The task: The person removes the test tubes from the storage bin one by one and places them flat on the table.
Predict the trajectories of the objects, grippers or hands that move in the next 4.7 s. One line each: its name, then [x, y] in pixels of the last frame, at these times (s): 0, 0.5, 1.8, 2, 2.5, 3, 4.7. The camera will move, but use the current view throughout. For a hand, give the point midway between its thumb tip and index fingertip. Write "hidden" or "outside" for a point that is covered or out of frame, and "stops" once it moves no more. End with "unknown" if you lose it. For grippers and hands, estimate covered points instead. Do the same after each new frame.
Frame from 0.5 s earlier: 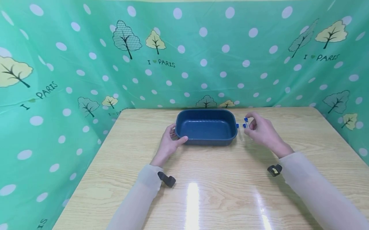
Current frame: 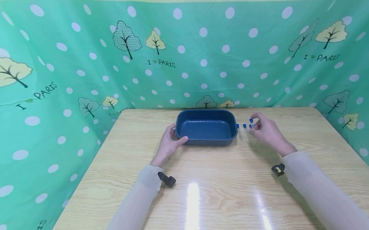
clear test tube with blue cap: [253, 125] [257, 125] [266, 127] [266, 127] [267, 129] stops
right hand: [251, 124] [255, 124] [264, 125] [264, 126] [265, 127] stops

